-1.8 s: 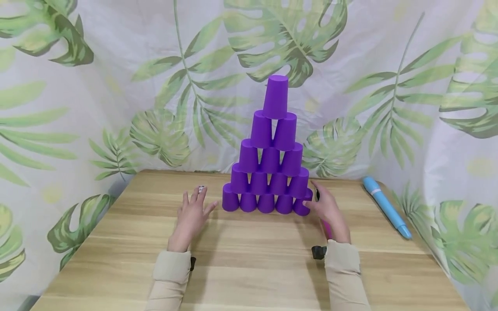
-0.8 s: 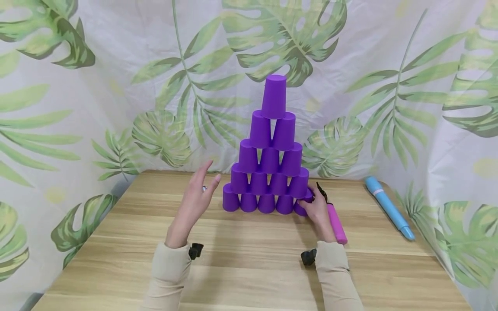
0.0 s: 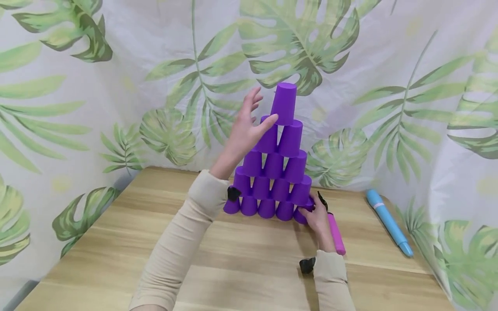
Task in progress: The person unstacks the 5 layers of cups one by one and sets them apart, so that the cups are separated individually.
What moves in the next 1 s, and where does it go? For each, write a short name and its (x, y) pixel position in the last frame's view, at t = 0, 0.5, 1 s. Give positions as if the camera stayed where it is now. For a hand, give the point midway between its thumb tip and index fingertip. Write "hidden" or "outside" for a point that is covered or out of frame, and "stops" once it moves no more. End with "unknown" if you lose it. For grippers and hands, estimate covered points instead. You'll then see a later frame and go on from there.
left hand: (258, 101) (275, 95) (276, 96)

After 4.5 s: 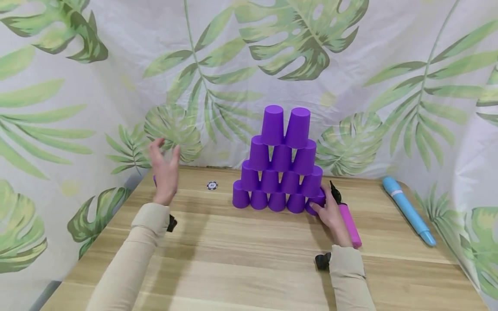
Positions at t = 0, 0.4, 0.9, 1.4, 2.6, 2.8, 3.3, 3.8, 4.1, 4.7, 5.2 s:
purple plastic cup: (272, 125) (272, 125) (274, 124) (273, 123) (228, 118) (214, 127) (197, 172) (190, 177) (186, 180) stops
left hand: (165, 142) (233, 118) (260, 112) (263, 115) (216, 111) (203, 121) (187, 165) (182, 173) (178, 176) (179, 179) (174, 177)

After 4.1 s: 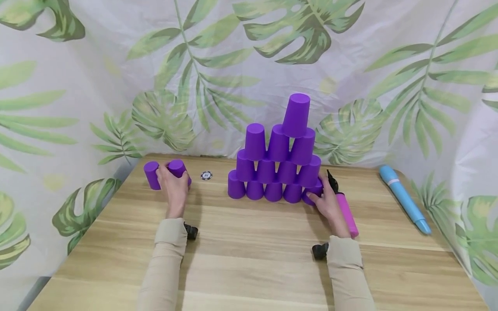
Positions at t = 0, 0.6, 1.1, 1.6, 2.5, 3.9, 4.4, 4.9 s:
purple plastic cup: (296, 115) (296, 115) (296, 115) (296, 115) (296, 115) (297, 114) (264, 95) (200, 163)
left hand: (170, 168) (171, 171) (166, 169) (166, 164) (212, 125) (290, 102) (256, 88) (190, 154)

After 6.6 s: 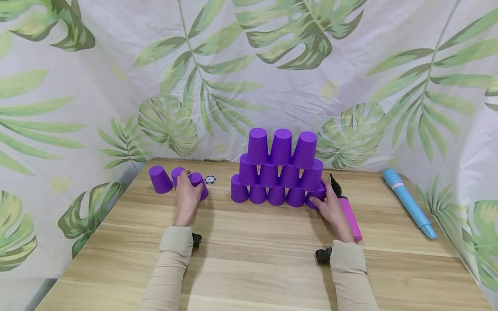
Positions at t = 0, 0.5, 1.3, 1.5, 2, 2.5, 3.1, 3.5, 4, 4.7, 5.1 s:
purple plastic cup: (258, 146) (258, 146) (258, 144) (258, 144) (253, 143) (205, 160) (162, 184) (154, 196) stops
left hand: (187, 178) (190, 167) (245, 139) (246, 138) (243, 139) (195, 155) (152, 180) (142, 190) (142, 186) (205, 154) (264, 142)

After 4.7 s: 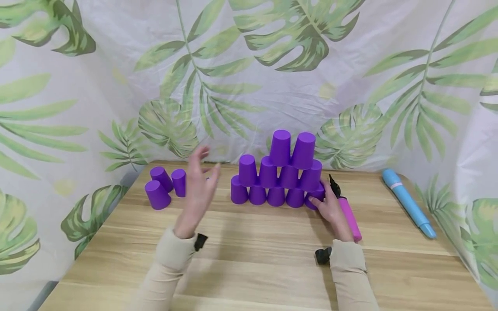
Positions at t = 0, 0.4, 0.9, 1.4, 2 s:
purple plastic cup: (280, 148) (280, 148) (281, 146) (253, 143) (178, 169)
left hand: (205, 156) (262, 143) (270, 139) (243, 139) (168, 164)

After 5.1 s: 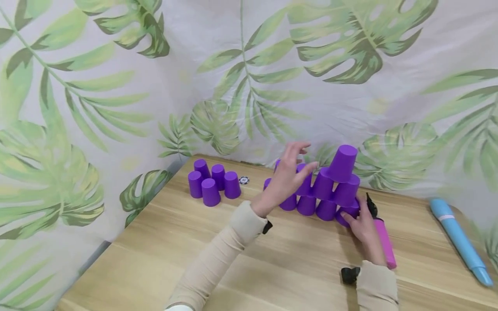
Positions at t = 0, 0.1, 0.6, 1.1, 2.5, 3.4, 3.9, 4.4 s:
purple plastic cup: (342, 163) (342, 163) (350, 164) (348, 159) (195, 199) stops
purple plastic cup: (279, 165) (279, 165) (279, 165) (279, 165) (279, 165) (286, 174) (285, 172) (241, 185)
left hand: (304, 154) (321, 152) (340, 150) (339, 150) (186, 190) (276, 163) (276, 163) (234, 174)

